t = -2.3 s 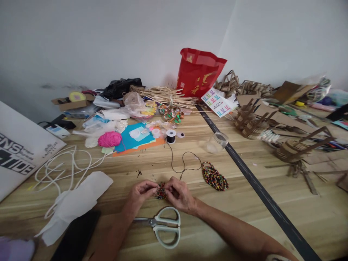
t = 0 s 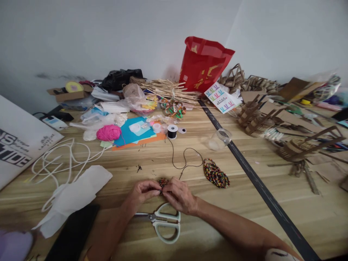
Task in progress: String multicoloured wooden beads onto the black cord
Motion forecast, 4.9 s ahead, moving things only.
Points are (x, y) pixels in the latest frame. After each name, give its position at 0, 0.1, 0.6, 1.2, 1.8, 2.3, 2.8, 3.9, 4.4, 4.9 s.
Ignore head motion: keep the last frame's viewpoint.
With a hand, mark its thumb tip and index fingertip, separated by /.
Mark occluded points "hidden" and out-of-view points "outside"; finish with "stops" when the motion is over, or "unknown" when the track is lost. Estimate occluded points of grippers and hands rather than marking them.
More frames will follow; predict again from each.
left hand: (160, 193)/(160, 191) (160, 193)/(160, 191) (161, 194)/(161, 192) (162, 195)/(157, 194) (163, 197)/(157, 198) (160, 197)/(156, 198) (160, 194)/(156, 195) (152, 188)/(154, 190) (153, 188)/(155, 192) (158, 192)/(157, 191)
right hand: (165, 193)/(164, 195) (165, 193)/(164, 195) (165, 193)/(163, 194) (164, 195)/(163, 195) (163, 199)/(160, 196) (163, 207)/(164, 197) (163, 196)/(161, 196) (165, 182)/(166, 184) (165, 182)/(166, 184) (165, 191)/(164, 194)

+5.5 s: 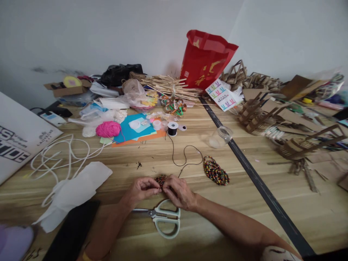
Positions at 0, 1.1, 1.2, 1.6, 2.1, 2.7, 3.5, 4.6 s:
left hand: (161, 192)/(159, 190) (160, 193)/(159, 190) (160, 193)/(159, 189) (160, 193)/(159, 190) (159, 192)/(159, 190) (160, 193)/(157, 191) (162, 195)/(158, 197) (160, 194)/(156, 195)
right hand: (166, 190)/(164, 192) (165, 190)/(165, 193) (165, 190)/(165, 193) (165, 191)/(163, 193) (164, 192)/(162, 194) (162, 195)/(162, 195) (160, 199)/(162, 195) (162, 198)/(161, 198)

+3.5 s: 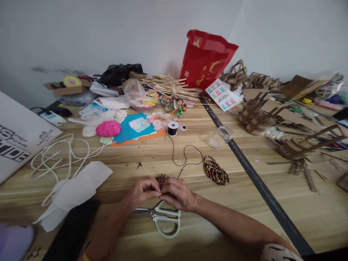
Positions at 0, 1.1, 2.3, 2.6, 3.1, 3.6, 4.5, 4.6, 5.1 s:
black cord with threaded beads: (170, 212) (169, 213) (181, 213) (181, 211) (182, 210) stops
left hand: (162, 195)/(158, 196) (160, 193)/(156, 195) (162, 194)/(161, 196) (162, 194)/(160, 195) (163, 191)/(162, 194) (163, 189)/(162, 194) (157, 189)/(162, 190) (160, 190)/(164, 193) (163, 192)/(165, 195)
right hand: (161, 199)/(162, 195) (162, 198)/(161, 198) (161, 202)/(164, 196) (162, 197)/(165, 195) (163, 194)/(165, 195) (165, 192)/(164, 193) (172, 183)/(173, 185) stops

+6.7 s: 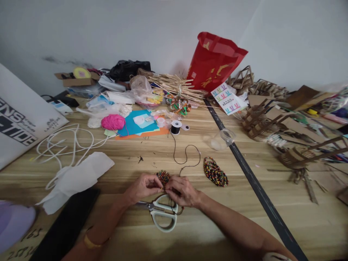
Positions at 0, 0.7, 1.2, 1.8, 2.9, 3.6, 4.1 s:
left hand: (164, 193)/(161, 189) (164, 192)/(161, 189) (164, 193)/(162, 190) (164, 193)/(163, 190) (164, 193)/(163, 193) (163, 193)/(162, 194) (160, 181)/(160, 184)
right hand: (167, 191)/(167, 192) (167, 191)/(167, 192) (167, 191)/(167, 192) (166, 192)/(166, 193) (165, 197)/(166, 193) (164, 203)/(170, 196) (169, 186)/(169, 188)

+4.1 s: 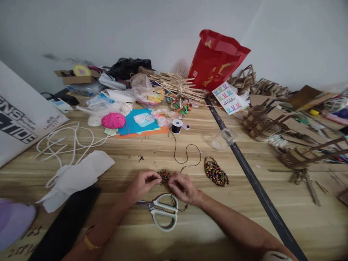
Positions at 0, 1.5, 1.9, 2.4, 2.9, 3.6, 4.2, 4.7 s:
left hand: (161, 181)/(161, 183) (156, 183)/(158, 186) (162, 187)/(161, 185) (163, 190)/(163, 186) stops

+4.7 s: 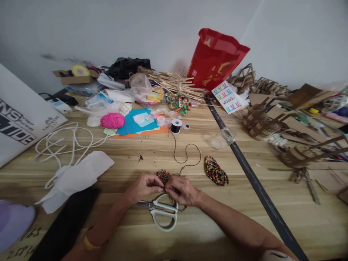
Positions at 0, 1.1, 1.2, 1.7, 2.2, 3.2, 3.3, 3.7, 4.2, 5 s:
right hand: (167, 190)/(167, 192) (166, 190)/(167, 192) (166, 191)/(167, 192) (165, 192)/(167, 192) (165, 193)/(168, 192) (165, 195)/(167, 193) (165, 195)/(166, 194) (181, 201)/(180, 197) (179, 195)/(178, 191) (162, 189)/(165, 187)

